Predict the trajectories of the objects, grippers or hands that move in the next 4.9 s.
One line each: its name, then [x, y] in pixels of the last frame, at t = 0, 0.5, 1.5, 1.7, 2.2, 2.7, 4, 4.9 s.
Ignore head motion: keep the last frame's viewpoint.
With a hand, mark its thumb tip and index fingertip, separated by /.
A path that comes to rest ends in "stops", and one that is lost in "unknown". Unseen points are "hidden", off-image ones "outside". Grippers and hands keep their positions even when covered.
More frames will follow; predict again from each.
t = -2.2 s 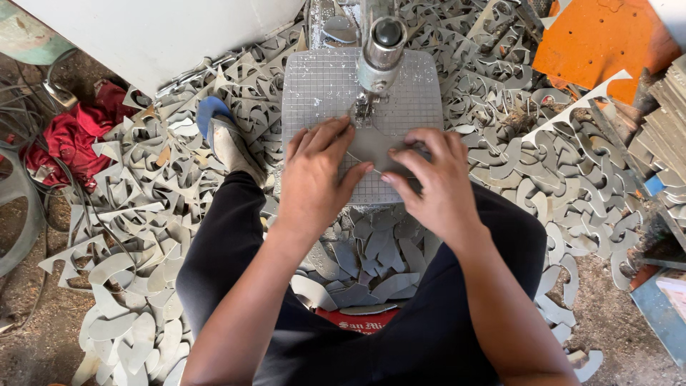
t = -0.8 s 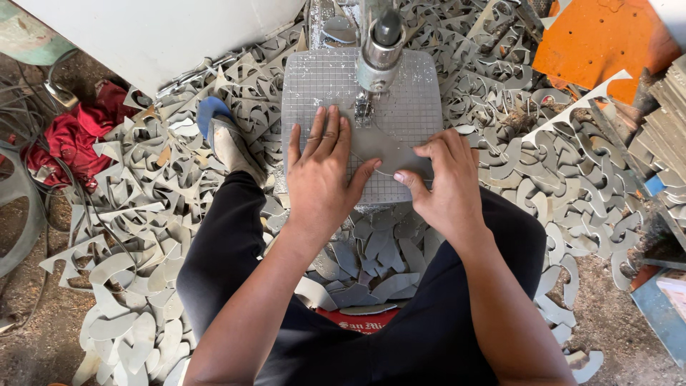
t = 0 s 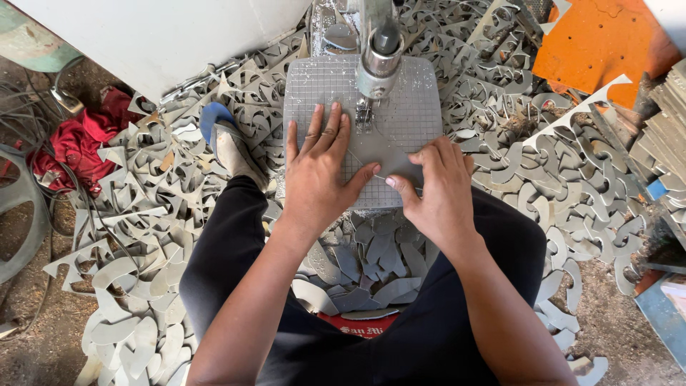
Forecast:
curved grey sheet piece: [376, 152] [375, 150] [374, 145] [373, 143] [373, 141] [371, 138] stops
left hand: [377, 169]/[342, 115] [375, 166]/[344, 113] [372, 161]/[346, 102] [371, 159]/[348, 100] [366, 158]/[352, 96] [364, 151]/[341, 84] [365, 159]/[349, 105] [357, 151]/[358, 100]
right hand: [390, 182]/[413, 162] [386, 179]/[411, 160] [380, 177]/[407, 160] [379, 177]/[406, 161] [374, 176]/[401, 162] [372, 173]/[402, 161] [365, 183]/[390, 175] [340, 181]/[375, 172]

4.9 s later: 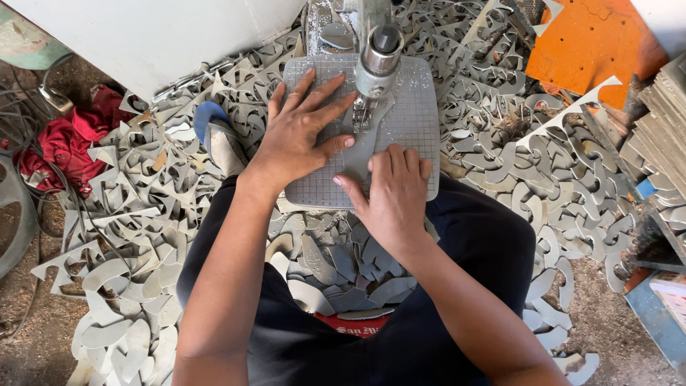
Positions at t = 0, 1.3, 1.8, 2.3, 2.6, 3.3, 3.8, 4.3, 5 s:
curved grey sheet piece: [363, 135] [360, 133] [357, 128] [355, 122] [354, 118] [351, 113] [348, 110] [344, 92] [305, 92]
left hand: [354, 150]/[355, 99] [361, 171]/[345, 114] [349, 164]/[338, 112] [344, 155]/[335, 112] [341, 149]/[332, 113] [337, 137]/[326, 110] [337, 129]/[326, 102] [338, 107]/[323, 84] [303, 135]/[270, 127]
right hand: [337, 181]/[372, 172] [388, 151]/[386, 120] [388, 153]/[387, 123] [389, 155]/[388, 124] [389, 157]/[387, 130] [388, 159]/[385, 132] [389, 159]/[385, 133] [387, 155]/[386, 123] [485, 109]/[538, 74]

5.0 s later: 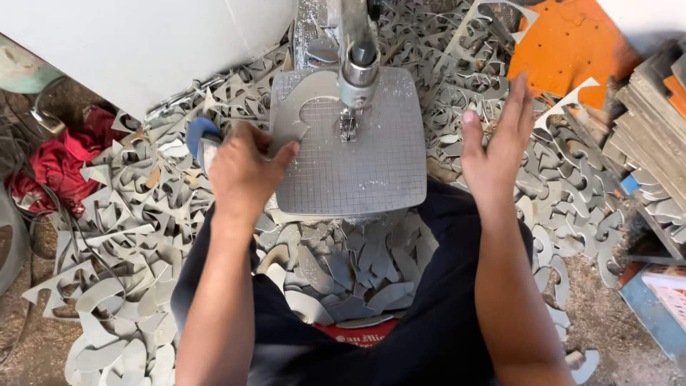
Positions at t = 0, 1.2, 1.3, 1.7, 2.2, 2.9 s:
wavy grey sheet strip: hidden hidden hidden hidden [377, 292] [367, 169]
left hand: [294, 147]/[261, 141] [361, 292]/[360, 280] [355, 283]/[354, 274] [332, 252]/[336, 243] [371, 284]/[364, 281] [336, 195]/[329, 163]
right hand: [468, 115]/[515, 79] [466, 221]/[455, 208] [389, 262]/[375, 256] [380, 196]/[378, 211] [395, 181]/[383, 187] [404, 166]/[415, 131]

